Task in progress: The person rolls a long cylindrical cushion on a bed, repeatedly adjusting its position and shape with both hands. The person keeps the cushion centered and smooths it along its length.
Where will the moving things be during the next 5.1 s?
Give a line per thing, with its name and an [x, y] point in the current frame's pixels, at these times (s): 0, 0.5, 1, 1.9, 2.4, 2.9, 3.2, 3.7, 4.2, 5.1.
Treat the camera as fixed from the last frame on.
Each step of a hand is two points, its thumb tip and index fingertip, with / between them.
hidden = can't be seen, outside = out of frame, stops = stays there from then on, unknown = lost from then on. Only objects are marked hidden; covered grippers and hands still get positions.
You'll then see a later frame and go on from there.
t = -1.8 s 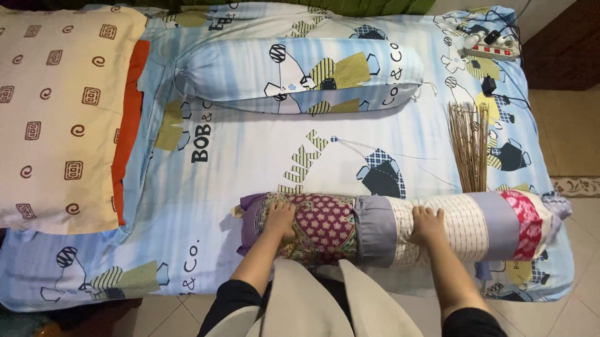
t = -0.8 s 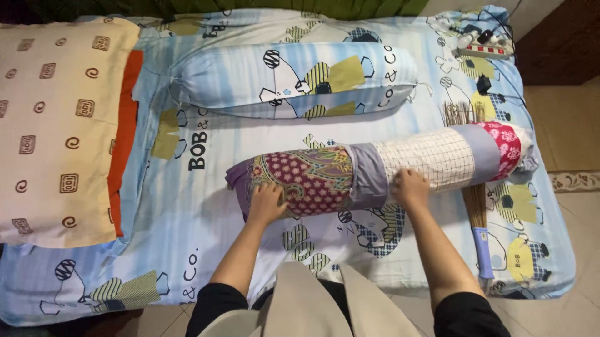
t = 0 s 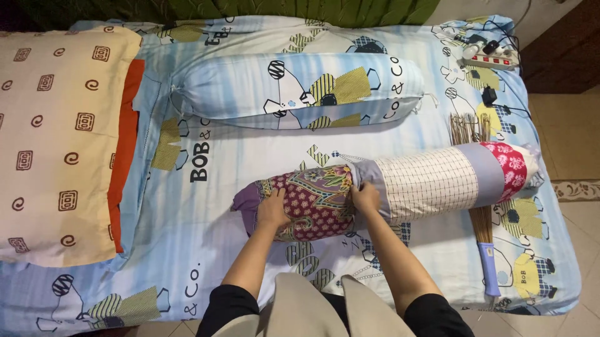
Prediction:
patchwork bolster cushion: [386, 191] [385, 192] [385, 197] [382, 195] [384, 190] [391, 206] [398, 219] [405, 210] [398, 177] [396, 185]
left hand: [288, 218]/[283, 192] [289, 224]/[285, 195] [286, 229]/[284, 199] [284, 227]/[284, 199] [291, 231]/[284, 202] [282, 209]/[281, 178] [292, 249]/[279, 210] [296, 236]/[287, 209] [295, 217]/[285, 196] [289, 223]/[287, 186]
right hand: [351, 186]/[358, 189] [345, 187]/[352, 182] [343, 196]/[345, 196] [340, 196]/[343, 195] [334, 188]/[335, 189] [371, 200]/[362, 189] [406, 226]/[387, 190] [410, 204]/[410, 191] [380, 191]/[384, 178] [341, 203]/[342, 196]

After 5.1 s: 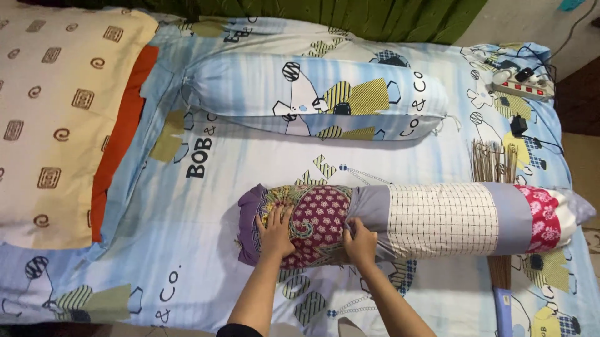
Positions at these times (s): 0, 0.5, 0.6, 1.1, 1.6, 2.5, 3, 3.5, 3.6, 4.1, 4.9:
patchwork bolster cushion: [408, 221] [408, 214] [409, 216] [398, 215] [394, 228] [403, 227] [412, 242] [425, 228] [420, 203] [414, 218] [410, 219]
left hand: [288, 245]/[291, 206] [289, 246]/[292, 208] [290, 246]/[293, 207] [287, 249]/[291, 210] [287, 252]/[291, 212] [292, 239]/[275, 205] [292, 249]/[280, 226] [293, 255]/[289, 237] [286, 246]/[286, 231] [283, 230]/[273, 231] [289, 238]/[280, 213]
right hand: [345, 232]/[348, 224] [351, 201]/[359, 196] [347, 207]/[350, 207] [349, 204]/[360, 198] [345, 230]/[351, 225] [359, 219]/[359, 220] [395, 245]/[406, 222] [435, 231]/[438, 217] [444, 222]/[449, 209] [397, 215]/[399, 208] [357, 218]/[367, 209]

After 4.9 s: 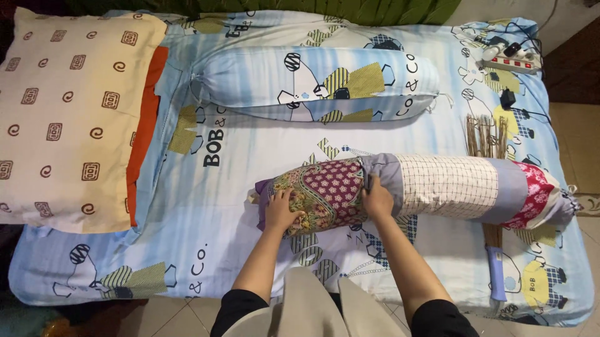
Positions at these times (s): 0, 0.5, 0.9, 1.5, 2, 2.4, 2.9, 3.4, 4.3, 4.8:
patchwork bolster cushion: [411, 185] [408, 194] [407, 195] [407, 206] [409, 214] [409, 224] [414, 224] [435, 167] [438, 180] [431, 178]
left hand: [302, 211]/[292, 190] [294, 216]/[288, 194] [296, 220]/[288, 197] [289, 224]/[286, 198] [290, 212]/[293, 186] [289, 232]/[286, 199] [284, 228]/[282, 210] [314, 215]/[314, 198] [326, 221]/[318, 201] [324, 226]/[316, 206]
right hand: [362, 189]/[371, 181] [346, 205]/[350, 208] [356, 189]/[363, 181] [351, 195]/[355, 194] [386, 208]/[384, 191] [415, 221]/[416, 203] [425, 223]/[426, 208] [459, 181]/[462, 170] [397, 188]/[401, 187] [378, 189]/[382, 187]

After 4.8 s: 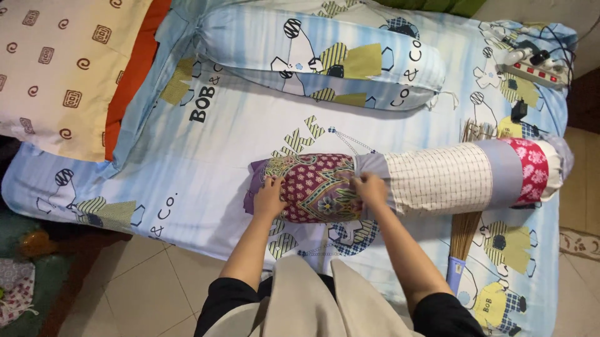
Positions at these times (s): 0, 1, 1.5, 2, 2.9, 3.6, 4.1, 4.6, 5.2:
patchwork bolster cushion: [405, 182] [402, 184] [402, 184] [403, 202] [418, 177] [415, 192] [415, 192] [411, 198] [410, 203]
left hand: [286, 203]/[283, 182] [288, 204]/[286, 185] [289, 200]/[284, 184] [282, 195]/[287, 166] [290, 175]/[300, 151] [299, 188]/[299, 162] [293, 194]/[296, 174] [290, 199]/[296, 186] [291, 202]/[297, 190]
right hand: [350, 181]/[356, 180] [337, 182]/[341, 181] [339, 196]/[344, 201] [394, 182]/[391, 168] [444, 202]/[447, 192] [358, 175]/[363, 181] [365, 172]/[375, 177] [368, 168]/[381, 174] [345, 177]/[346, 181]

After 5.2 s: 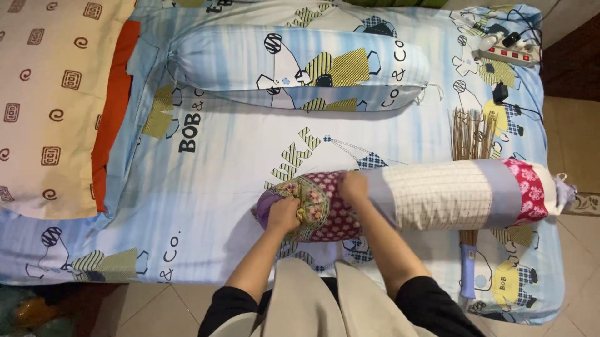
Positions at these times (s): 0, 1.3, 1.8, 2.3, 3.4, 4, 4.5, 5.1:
patchwork bolster cushion: [411, 196] [400, 192] [397, 192] [401, 204] [398, 191] [397, 192] [392, 193] [393, 194]
left hand: [294, 219]/[297, 205] [293, 209]/[294, 193] [301, 214]/[294, 200] [306, 220]/[286, 192] [292, 222]/[281, 208] [293, 214]/[285, 185] [287, 214]/[281, 184] [290, 219]/[283, 188]
right hand: [341, 182]/[343, 185] [340, 211]/[347, 215] [343, 195]/[346, 200] [399, 208]/[398, 191] [386, 191]/[389, 187] [353, 182]/[356, 177] [348, 205]/[354, 203] [341, 185]/[350, 182]

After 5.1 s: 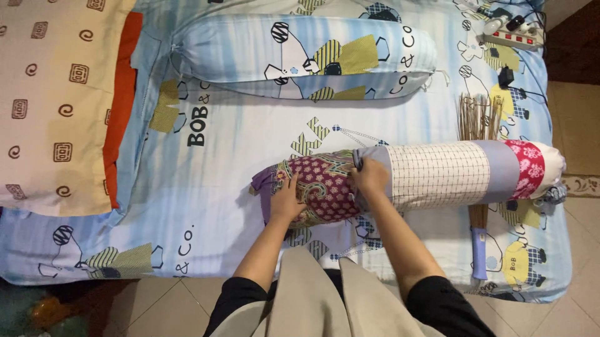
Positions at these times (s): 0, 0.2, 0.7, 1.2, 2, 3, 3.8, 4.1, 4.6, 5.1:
patchwork bolster cushion: [406, 177] [403, 181] [403, 188] [406, 202] [425, 157] [412, 180] [402, 178] [405, 185] [406, 188] [408, 195]
left hand: [304, 205]/[295, 174] [301, 208]/[297, 182] [305, 201]/[301, 200] [310, 219]/[304, 179] [330, 189]/[322, 169] [300, 213]/[297, 196] [307, 204]/[298, 198] [302, 184]/[292, 166] [307, 203]/[296, 172] [304, 210]/[296, 180]
right hand: [353, 170]/[362, 167] [339, 179]/[341, 178] [383, 194]/[382, 165] [395, 200]/[392, 185] [426, 174]/[427, 167] [369, 179]/[371, 177] [347, 169]/[354, 172] [340, 186]/[347, 187] [346, 178]/[366, 175] [383, 180]/[377, 170]

